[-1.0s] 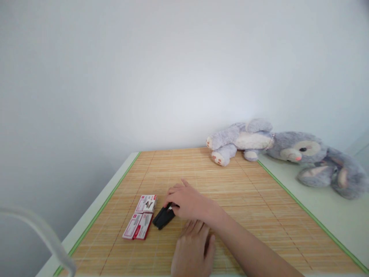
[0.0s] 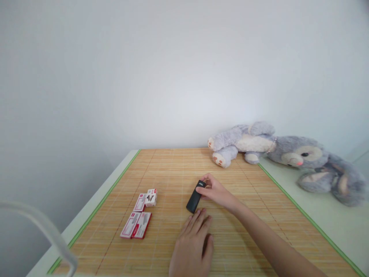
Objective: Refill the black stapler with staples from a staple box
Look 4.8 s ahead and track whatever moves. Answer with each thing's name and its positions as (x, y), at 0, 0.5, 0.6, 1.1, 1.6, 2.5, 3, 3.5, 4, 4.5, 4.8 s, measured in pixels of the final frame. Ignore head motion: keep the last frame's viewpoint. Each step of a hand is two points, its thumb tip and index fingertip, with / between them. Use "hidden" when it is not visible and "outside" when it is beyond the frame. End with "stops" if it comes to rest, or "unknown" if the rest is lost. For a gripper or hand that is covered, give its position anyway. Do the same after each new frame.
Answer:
black stapler: (196, 197) (207, 202) (207, 202) (206, 202) (208, 203) (215, 202) stops
red and white sliding staple box: (142, 225) (142, 225) (142, 225) (142, 225) (142, 225) (142, 225) (189, 233) (213, 231) (216, 231) (199, 231) (209, 232)
silver strip of staples: hidden hidden hidden hidden hidden hidden hidden hidden (203, 228) (202, 227) (211, 225)
left hand: (208, 238)/(214, 218) (201, 230)/(203, 210) (203, 229)/(203, 208) (207, 228)/(203, 207) (204, 228)/(203, 207) (171, 224)/(174, 209) (182, 243)/(187, 226) (201, 244)/(203, 224) (194, 241)/(196, 227) stops
right hand: (197, 188)/(200, 183) (213, 198)/(210, 199) (212, 198)/(210, 201) (207, 203)/(204, 193) (210, 197)/(209, 190) (242, 203)/(238, 190) (233, 228)/(227, 226) (225, 241)/(222, 225) (222, 238)/(215, 222) (207, 228)/(205, 233) (219, 230)/(218, 233)

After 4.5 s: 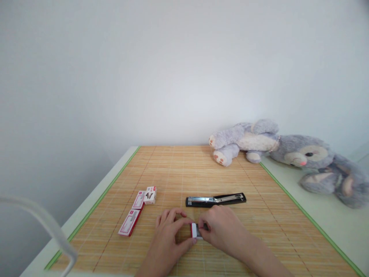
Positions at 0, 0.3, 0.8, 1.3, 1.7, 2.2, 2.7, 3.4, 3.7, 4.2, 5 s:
black stapler: (215, 200) (215, 200) (215, 200) (215, 200) (214, 203) (221, 214) (219, 214) (223, 213) (213, 213) (203, 214) (215, 204)
red and white sliding staple box: (198, 231) (209, 231) (215, 232) (214, 234) (213, 233) (213, 233) (213, 233) (213, 233) (213, 233) (213, 233) (206, 231)
silver strip of staples: (202, 227) (211, 226) (214, 231) (214, 231) (209, 212) (206, 212) (206, 213) hidden hidden hidden hidden
left hand: (193, 241)/(195, 226) (194, 241)/(195, 225) (196, 242)/(197, 227) (197, 224)/(194, 214) (195, 214)/(195, 203) (197, 224)/(198, 210) (198, 224)/(198, 212) (196, 223)/(198, 211) (196, 223)/(198, 212) (198, 222)/(197, 213) (208, 240)/(213, 219)
right hand: (206, 228)/(204, 232) (219, 230)/(217, 233) (231, 241)/(223, 225) (219, 240)/(210, 224) (210, 214)/(205, 214) (206, 214)/(203, 216) (215, 218)/(214, 220) (251, 213)/(245, 201) (227, 206)/(227, 203) (204, 220)/(200, 213) (221, 208)/(225, 209)

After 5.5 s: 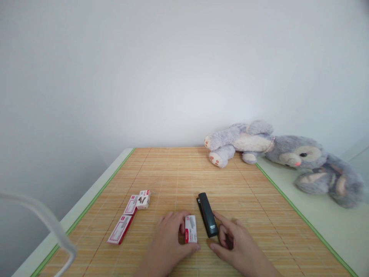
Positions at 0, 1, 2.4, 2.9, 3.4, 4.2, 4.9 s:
pink-bordered staple box: (131, 205) (132, 205) (197, 227) (199, 228) (199, 228) hidden hidden
pink-bordered staple box: (119, 229) (119, 229) (119, 229) (121, 227) (191, 227) (198, 226) (197, 227)
small white staple remover box: (143, 199) (143, 199) (143, 199) (143, 199) (143, 199) (143, 199) (159, 195)
left hand: (195, 248)/(193, 217) (139, 212)/(133, 204) (200, 247)/(194, 227) (126, 230)/(113, 221) (193, 235)/(185, 214) (198, 227)/(195, 219) (157, 193)/(155, 191)
right hand: (214, 241)/(209, 213) (215, 244)/(211, 212) (213, 245)/(206, 219) (213, 244)/(208, 217) (213, 244)/(206, 216) (205, 245)/(204, 226) (203, 245)/(203, 219)

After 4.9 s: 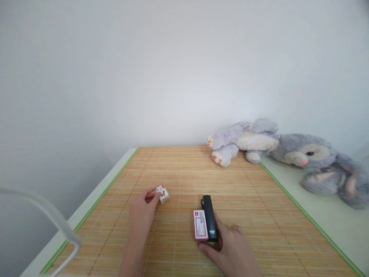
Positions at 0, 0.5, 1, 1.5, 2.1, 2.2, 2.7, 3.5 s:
black stapler: (210, 219) (210, 218) (209, 217) (211, 218) (229, 216) (242, 214) (275, 215) (273, 215)
pink-bordered staple box: (200, 225) (200, 225) (200, 225) (202, 226) (219, 217) (233, 214) (267, 224) (266, 223)
small white staple remover box: (163, 194) (194, 202) (197, 201) (199, 203) (214, 202) (226, 200) (255, 201) (253, 201)
left hand: (160, 192)/(158, 190) (193, 200)/(193, 195) (194, 200)/(194, 194) (195, 200)/(196, 197) (220, 217)/(206, 202) (236, 218)/(219, 201) (252, 217)/(244, 198) (243, 230)/(236, 202)
right hand: (206, 244)/(206, 218) (206, 241)/(205, 217) (205, 238)/(206, 230) (208, 242)/(206, 228) (230, 236)/(222, 219) (246, 236)/(237, 220) (277, 239)/(269, 226) (284, 243)/(277, 209)

